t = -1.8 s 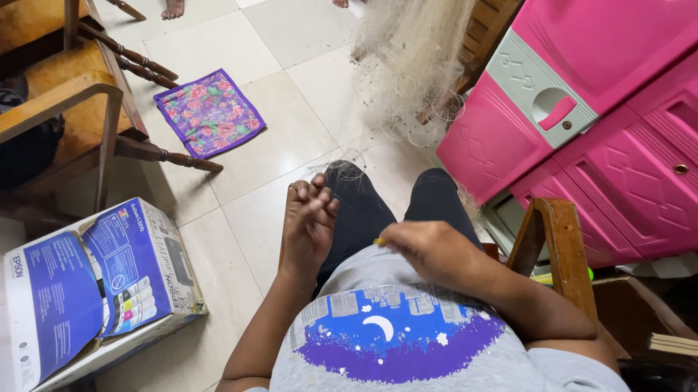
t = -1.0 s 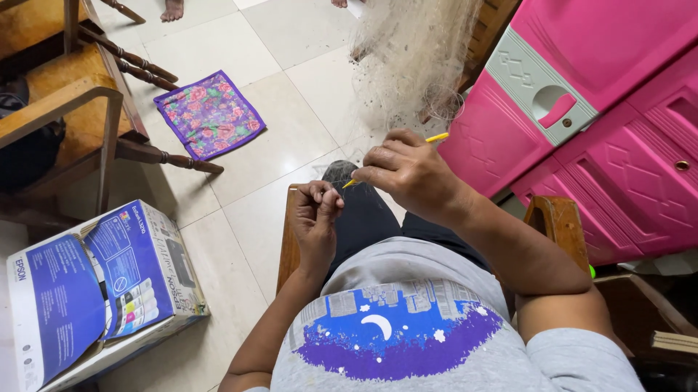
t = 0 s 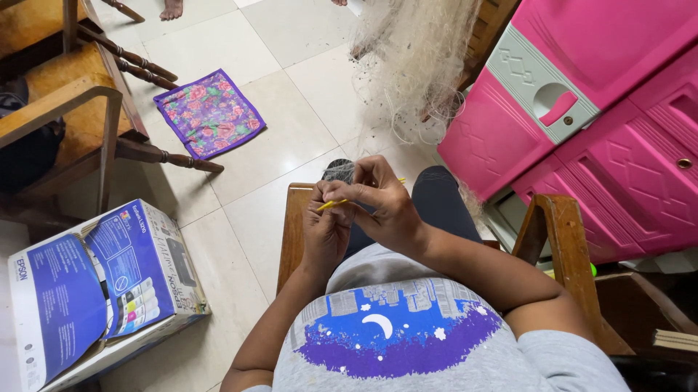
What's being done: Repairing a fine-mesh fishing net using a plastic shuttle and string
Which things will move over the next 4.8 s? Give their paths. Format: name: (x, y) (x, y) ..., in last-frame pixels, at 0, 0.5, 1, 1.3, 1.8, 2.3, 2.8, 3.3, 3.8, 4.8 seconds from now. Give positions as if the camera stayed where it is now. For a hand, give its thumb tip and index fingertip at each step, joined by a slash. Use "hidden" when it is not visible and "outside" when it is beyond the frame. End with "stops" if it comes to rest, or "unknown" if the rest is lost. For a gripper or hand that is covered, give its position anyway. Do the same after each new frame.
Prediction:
yellow plastic netting shuttle: (358, 194) (438, 202) (407, 235) (382, 246) (370, 259) (369, 259) (382, 208) (383, 204) (381, 209) (411, 203)
left hand: (337, 197)/(326, 200) (329, 189)/(318, 195) (323, 191)/(309, 194) (336, 203)/(298, 196) (342, 192)/(296, 195) (348, 193)/(302, 195) (354, 203)/(311, 196) (351, 207)/(309, 196) (348, 211)/(306, 195) (335, 216)/(304, 196)
right hand: (334, 203)/(329, 192) (442, 192)/(440, 184) (385, 233)/(378, 233) (348, 251)/(333, 243) (343, 269)/(324, 258) (342, 270)/(324, 260) (361, 210)/(358, 196) (358, 206)/(357, 204) (356, 211)/(353, 209) (386, 201)/(373, 197)

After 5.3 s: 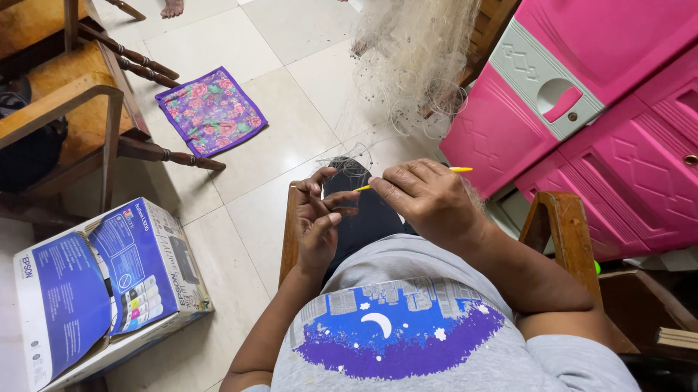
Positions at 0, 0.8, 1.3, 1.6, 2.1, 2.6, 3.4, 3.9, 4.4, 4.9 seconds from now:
yellow plastic netting shuttle: (412, 179) (363, 203) (305, 313) (323, 285) (317, 304) (339, 225) (385, 153) (350, 217) (399, 207) (390, 232)
left hand: (338, 215)/(315, 195) (348, 216)/(326, 197) (352, 210)/(324, 195) (348, 200)/(321, 195) (356, 207)/(326, 200) (338, 199)/(321, 201) (342, 193)/(329, 192) (347, 189)/(330, 193) (349, 192)/(330, 201) (342, 198)/(325, 202)
right hand: (385, 181)/(374, 184) (351, 208)/(347, 212) (294, 325)/(293, 320) (315, 307)/(304, 312) (314, 317)/(300, 313) (325, 267)/(319, 268) (370, 172)/(368, 180) (349, 241)/(340, 245) (376, 214)/(376, 204) (376, 230)/(361, 217)

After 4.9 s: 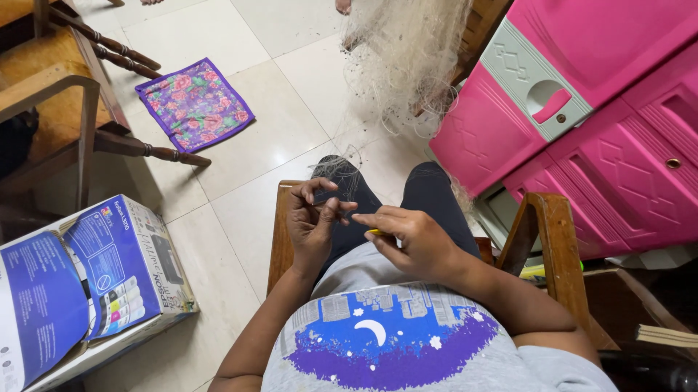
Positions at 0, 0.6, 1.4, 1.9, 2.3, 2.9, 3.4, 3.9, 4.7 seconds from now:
yellow plastic netting shuttle: (382, 233) (393, 204) (412, 227) (405, 234) (379, 254) (392, 237) (382, 246) (378, 227) (386, 211)
fine-mesh translucent fishing net: (402, 65) (406, 67) (403, 70) (404, 73) (405, 72) (404, 71) (404, 75) stops
left hand: (332, 197)/(314, 202) (335, 198)/(320, 202) (335, 200)/(320, 200) (331, 217)/(315, 204) (348, 223)/(324, 211) (322, 225)/(309, 204) (315, 232)/(311, 209) (306, 225)/(311, 209) (311, 238)/(330, 214)
right hand: (367, 232)/(352, 218) (379, 207)/(370, 195) (369, 235)/(363, 235) (368, 241)/(364, 244) (368, 258)/(341, 239) (385, 225)/(361, 213) (376, 250)/(365, 243) (374, 224)/(367, 225) (372, 213)/(369, 216)

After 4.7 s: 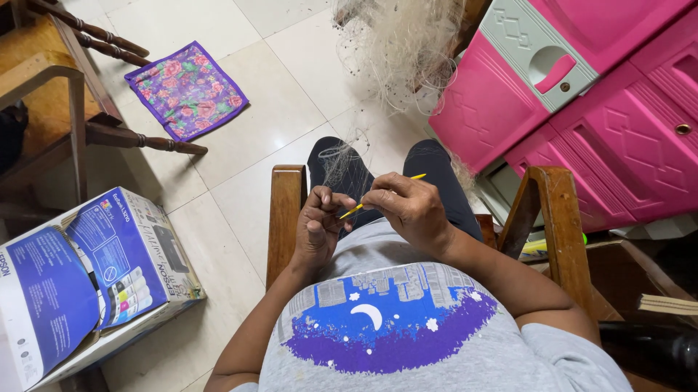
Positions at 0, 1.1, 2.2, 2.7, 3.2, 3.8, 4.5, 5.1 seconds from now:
yellow plastic netting shuttle: (382, 196) (371, 218) (466, 260) (448, 236) (415, 153) (474, 175) (445, 267) (417, 135)
fine-mesh translucent fishing net: (397, 54) (396, 55) (398, 57) (402, 53) (409, 51) (413, 54) (424, 51) (433, 50)
left hand: (306, 226)/(326, 201) (320, 248)/(327, 199) (327, 207)/(314, 195) (361, 184)/(329, 188) (350, 175)/(327, 182) (346, 177)/(330, 185) (365, 179)/(338, 174) (359, 176)/(343, 180)
right hand: (368, 199)/(364, 202) (378, 223)/(374, 220) (425, 261)/(422, 277) (402, 251)/(387, 258) (376, 163)/(370, 156) (422, 169)/(421, 146) (413, 288)/(384, 282) (377, 135)/(374, 135)

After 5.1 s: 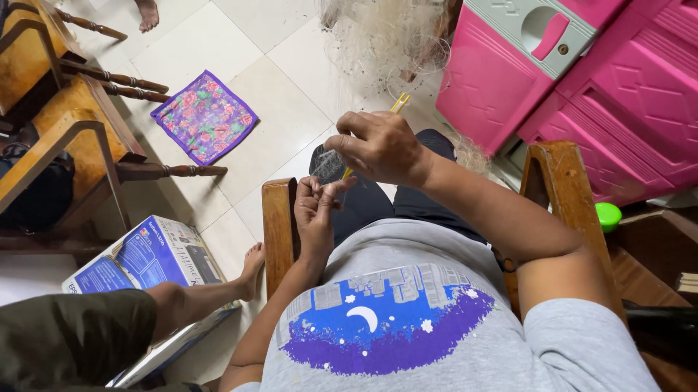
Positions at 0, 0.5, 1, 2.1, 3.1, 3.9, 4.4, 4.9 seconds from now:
yellow plastic netting shuttle: (375, 137) (368, 156) (355, 187) (426, 246) (512, 210) (502, 231) (436, 280) (388, 296)
fine-mesh translucent fishing net: (384, 46) (384, 48) (383, 47) (371, 54) (362, 56) (353, 57) (354, 60) (348, 63)
left hand: (332, 184)/(318, 189) (331, 187)/(319, 190) (332, 187)/(326, 191) (300, 184)/(300, 187) (300, 187)/(299, 188) (295, 197)/(299, 194) (291, 199)/(298, 194) (286, 202)/(296, 196)
right hand: (334, 144)/(331, 144) (339, 154)/(330, 148) (337, 194)/(328, 195) (407, 249)/(401, 250) (489, 212)/(482, 212) (466, 240)/(460, 243) (411, 292)/(395, 293) (365, 329)/(349, 329)

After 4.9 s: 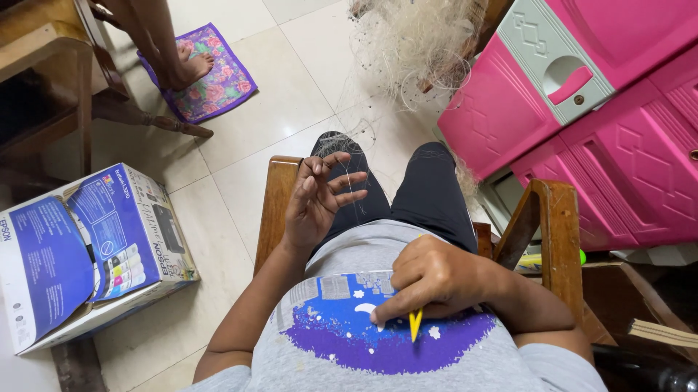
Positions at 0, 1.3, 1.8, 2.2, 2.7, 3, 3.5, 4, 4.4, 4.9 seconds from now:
yellow plastic netting shuttle: (418, 292) (377, 299) (375, 296) (389, 299) (388, 302) (413, 294) (412, 263) (373, 299) (376, 290) (379, 287)
fine-mesh translucent fishing net: (414, 54) (413, 50) (411, 47) (409, 36) (414, 22) (413, 8) (404, 9) (430, 15) (438, 29) (431, 21)
left hand: (313, 179)/(321, 175) (291, 174)/(305, 167) (288, 175)/(298, 165) (292, 147)/(297, 151) (275, 136)/(271, 131) (225, 153)/(226, 142) (243, 168)/(245, 150) (288, 143)/(274, 138) (405, 162)/(408, 117) (376, 129)/(359, 122)
right hand: (391, 321)/(370, 318) (350, 326)/(321, 334) (351, 324)/(319, 331) (360, 323)/(332, 326) (355, 326)/(330, 330) (400, 300)/(365, 286) (397, 273)/(373, 255) (342, 373)/(354, 362) (341, 357)/(361, 353) (345, 357)/(369, 351)

